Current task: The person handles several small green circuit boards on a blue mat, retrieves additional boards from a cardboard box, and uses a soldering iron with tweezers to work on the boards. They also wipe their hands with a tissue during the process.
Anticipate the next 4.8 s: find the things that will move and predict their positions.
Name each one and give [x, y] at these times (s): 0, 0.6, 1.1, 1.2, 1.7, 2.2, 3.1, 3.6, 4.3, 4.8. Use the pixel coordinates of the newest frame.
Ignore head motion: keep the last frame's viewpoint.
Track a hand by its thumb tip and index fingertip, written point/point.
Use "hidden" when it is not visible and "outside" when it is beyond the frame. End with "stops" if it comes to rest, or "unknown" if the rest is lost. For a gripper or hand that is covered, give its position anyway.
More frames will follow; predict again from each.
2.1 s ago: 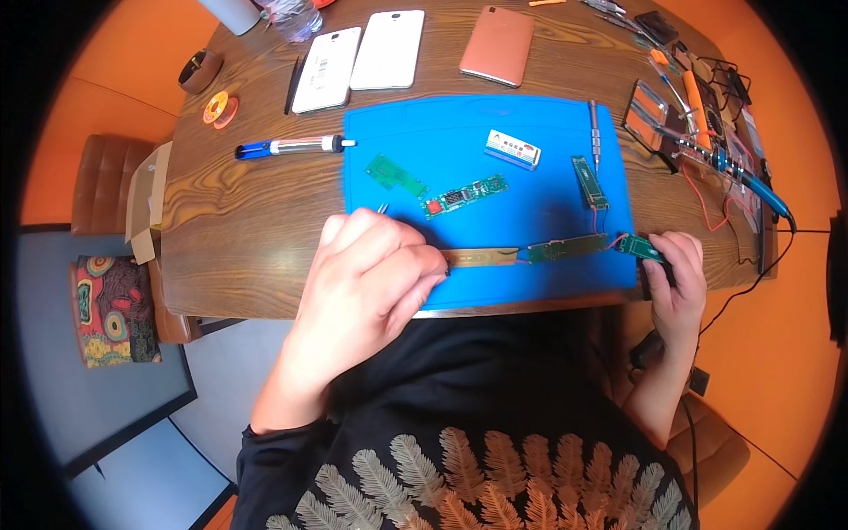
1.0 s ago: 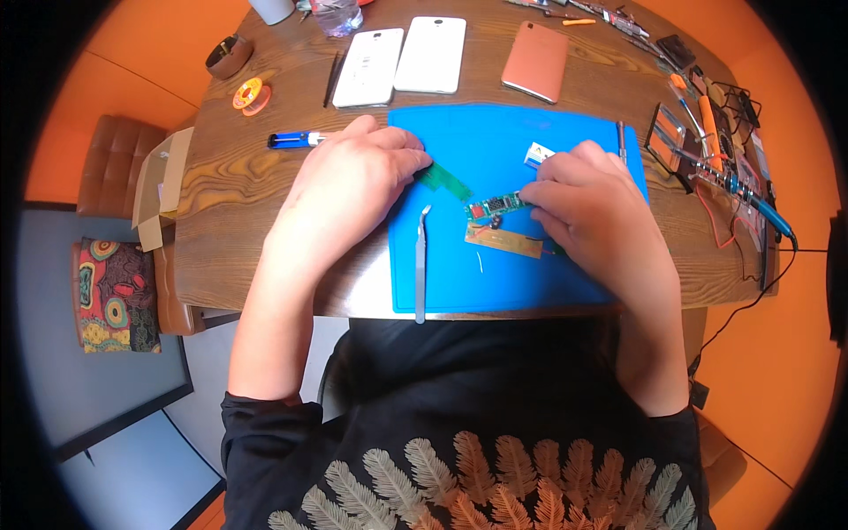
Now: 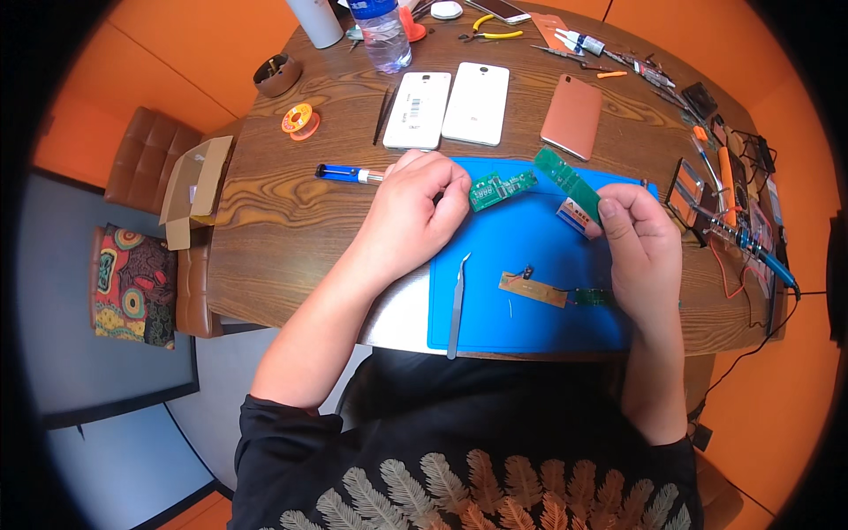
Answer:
notched green circuit board: [501, 189] [497, 190] [497, 192] [496, 192] [496, 193] [486, 204] stops
long green circuit board with red component: [571, 184] [556, 175] [556, 177] [556, 179] [550, 191] [549, 205] [525, 225] stops
left hand: [464, 189]/[459, 191] [459, 183]/[451, 191] [459, 183]/[449, 191] [459, 183]/[449, 191] [461, 182]/[451, 192] [458, 192]/[448, 190] [424, 185]/[443, 180] [424, 187]/[444, 181] [426, 188]/[442, 184] [385, 200]/[402, 193]
right hand: [602, 199]/[588, 195] [584, 212]/[573, 191] [582, 219]/[573, 197] [584, 219]/[574, 197] [585, 227]/[564, 214] [588, 220]/[586, 216] [566, 248]/[558, 242] unknown

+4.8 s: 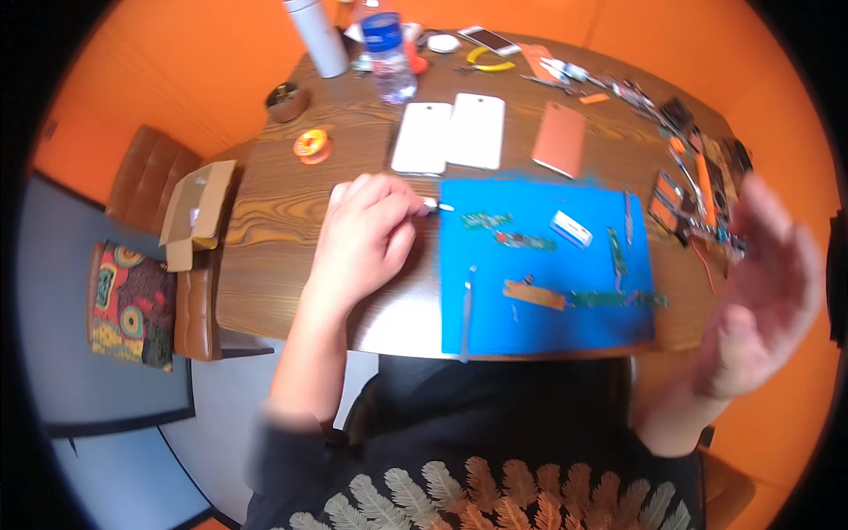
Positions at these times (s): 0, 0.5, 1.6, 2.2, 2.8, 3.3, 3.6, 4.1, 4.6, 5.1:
open cardboard box: [197, 212] [197, 208] [186, 234] [136, 217] [513, 102] [675, 121] [654, 114] [607, 99] [593, 120] [595, 125]
left hand: [399, 219]/[415, 212] [199, 241]/[189, 237] [196, 252]/[188, 250] [155, 349]/[143, 347] [344, 338]/[325, 343] [530, 237]/[555, 229] [545, 222]/[567, 209] [532, 212]/[546, 197] [533, 223]/[544, 209] [534, 229]/[547, 221]
right hand: [740, 309]/[788, 216] [689, 323]/[707, 301] [686, 325]/[701, 300] [660, 309]/[673, 289] [696, 273]/[712, 246] [736, 265]/[783, 237] [744, 255]/[781, 221] [702, 144]/[690, 125] [619, 173]/[602, 157] [564, 193]/[546, 151]

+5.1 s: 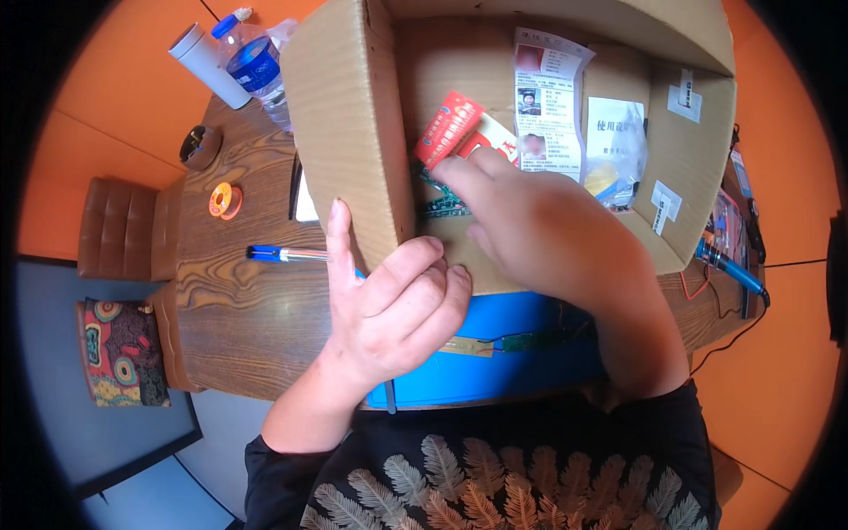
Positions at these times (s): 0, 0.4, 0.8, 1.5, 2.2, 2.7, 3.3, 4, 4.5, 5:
red decorated card: [464, 135] [457, 155] [491, 110] [499, 210] stops
printed paper strip with portraits: [549, 109] [549, 109] [549, 109] [549, 109] [549, 109] [531, 131] [485, 113] [494, 148] stops
clear plastic bag with blue and yellow tools: [612, 179] [612, 179] [612, 179] [612, 179] [612, 179] [606, 174] [599, 167] [600, 138] [708, 227] [465, 109]
long green circuit board: [437, 185] [448, 195] [516, 175] [699, 254] [513, 295] [501, 300] stops
left hand: [444, 285]/[455, 279] [446, 286]/[456, 278] [440, 276]/[449, 268] [438, 270]/[445, 258] [432, 259]/[443, 246] [447, 276]/[456, 265] [443, 277]/[451, 261] [440, 269]/[450, 267] unknown
right hand: [486, 225]/[457, 177] [490, 207]/[494, 202] [565, 187]/[568, 162] [658, 282]/[662, 245] [574, 315]/[581, 282] [579, 136]/[570, 93] [627, 151]/[584, 101] [622, 103]/[610, 108] [741, 127]/[689, 143] [549, 84]/[507, 45]

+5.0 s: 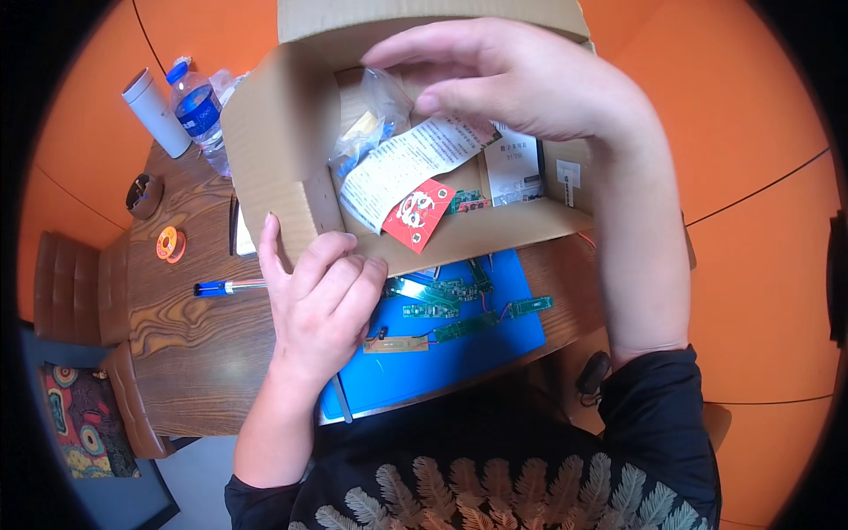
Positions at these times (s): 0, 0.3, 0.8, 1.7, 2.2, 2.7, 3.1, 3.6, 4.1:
printed paper strip with portraits: [411, 159] [411, 159] [418, 166] [353, 213] stops
clear plastic bag with blue and yellow tools: [367, 129] [376, 144] stops
L-shaped green circuit board: hidden hidden hidden [442, 209] [439, 175] [451, 176] [470, 187] [585, 205] [531, 274]
small green circuit board: [465, 201] [465, 201] [465, 201] hidden hidden hidden [516, 188] [607, 228] hidden
right hand: [431, 102]/[399, 78] [508, 111]/[496, 96] [513, 153]/[508, 146] [474, 206]/[477, 194] [470, 177]/[481, 166] [468, 171]/[461, 166] [488, 159]/[492, 174] [614, 195]/[603, 190] [529, 278]/[533, 271]

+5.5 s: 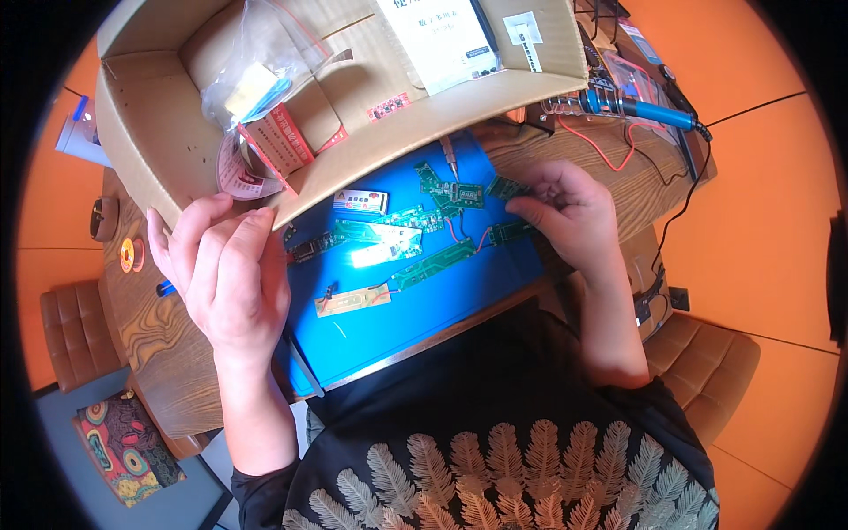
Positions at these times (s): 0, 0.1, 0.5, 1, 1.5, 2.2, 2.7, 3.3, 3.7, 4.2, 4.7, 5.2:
open cardboard box: [338, 79] [338, 79] [340, 76] [332, 73] [321, 76] [319, 79] [324, 62] [297, 105] [298, 100] [301, 96] [314, 78] [304, 75]
long green circuit board: [378, 235] [378, 235] [378, 235] [378, 235] [378, 235] [378, 235] [378, 235] [382, 229] [395, 227] [408, 196] [554, 187] [516, 80]
L-shaped green circuit board: [444, 187] [444, 187] [444, 187] [444, 187] [444, 187] [537, 175] hidden hidden hidden hidden hidden hidden
small green circuit board: [507, 189] [507, 190] [506, 195] [486, 198] [351, 126] [351, 126] [351, 126] [351, 126] [351, 126] [351, 126] hidden hidden
left hand: [269, 227]/[268, 209] [268, 228]/[268, 209] [271, 226]/[271, 207] [279, 222]/[276, 209] [282, 222]/[282, 214] [281, 222]/[279, 210] [289, 235]/[292, 220] [267, 221]/[267, 211] [268, 221]/[268, 208] [271, 216]/[267, 205] [268, 223]/[265, 207] [274, 223]/[274, 211]
right hand: [509, 208]/[518, 179] [507, 210]/[518, 181] [511, 211]/[516, 195] [508, 213]/[502, 191] [484, 153]/[464, 135] [546, 170]/[535, 148] [503, 60]/[501, 55] [421, 232]/[419, 206] [422, 236]/[417, 212] [440, 208]/[423, 206] [539, 204]/[482, 202] [563, 126]/[534, 70]

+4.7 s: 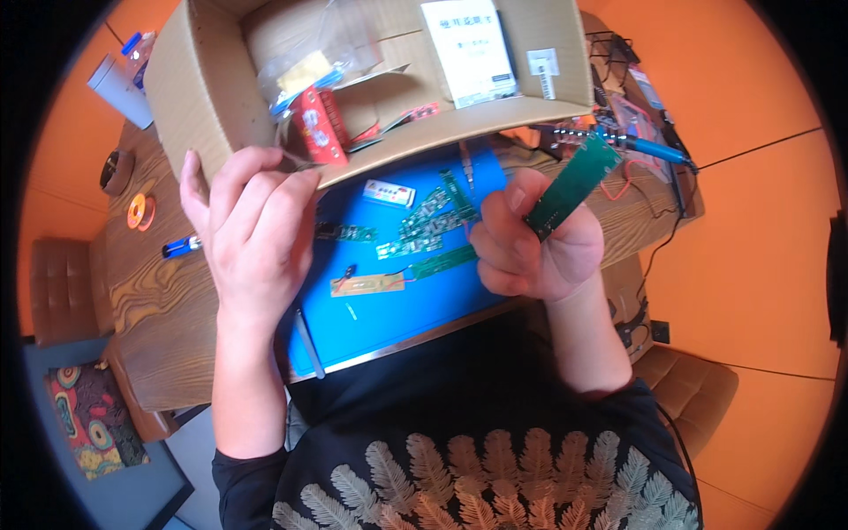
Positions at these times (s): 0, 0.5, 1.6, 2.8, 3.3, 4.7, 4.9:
open cardboard box: [378, 73] [370, 69] [358, 92] [364, 88] [360, 89] [324, 99] [318, 98]
long green circuit board: [572, 188] [552, 106] [388, 124] stops
narrow green circuit board: [427, 212] [427, 212] [417, 210] [417, 207] [411, 173] [398, 173] [398, 173]
left hand: [305, 195]/[311, 176] [311, 196]/[319, 182] [311, 188]/[313, 176] [304, 193]/[311, 175] [307, 187]/[308, 174] [277, 172]/[276, 158] [276, 171]/[275, 157]
right hand: [557, 204]/[516, 195] [583, 144]/[566, 100] [452, 213]/[454, 199] [451, 208]/[447, 196] [447, 201]/[445, 186] [403, 232]/[406, 219] [377, 239]/[384, 227]

